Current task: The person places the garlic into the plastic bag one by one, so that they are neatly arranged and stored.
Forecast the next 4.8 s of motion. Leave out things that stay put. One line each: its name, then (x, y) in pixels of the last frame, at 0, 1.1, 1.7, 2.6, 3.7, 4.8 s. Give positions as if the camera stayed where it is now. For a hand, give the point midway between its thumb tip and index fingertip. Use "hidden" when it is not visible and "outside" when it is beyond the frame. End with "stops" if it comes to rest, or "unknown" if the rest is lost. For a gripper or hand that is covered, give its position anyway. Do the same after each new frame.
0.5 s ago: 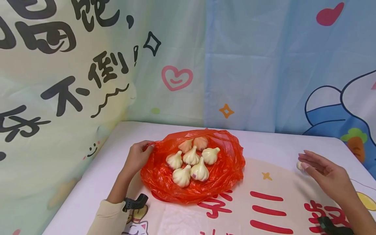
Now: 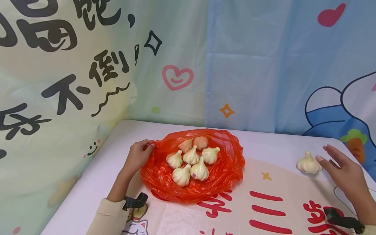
white garlic bulb: (309, 164) (305, 166) (304, 166) (279, 158) (240, 158) (214, 164)
right hand: (323, 150) (309, 155) (308, 156) (280, 148) (244, 148) (217, 156)

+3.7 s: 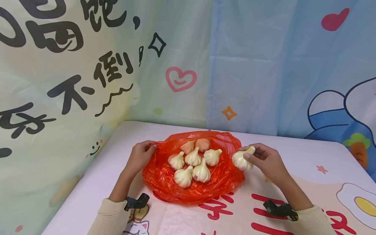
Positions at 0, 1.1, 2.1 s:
white garlic bulb: (243, 160) (216, 166) (213, 163)
right hand: (247, 150) (219, 158) (223, 157)

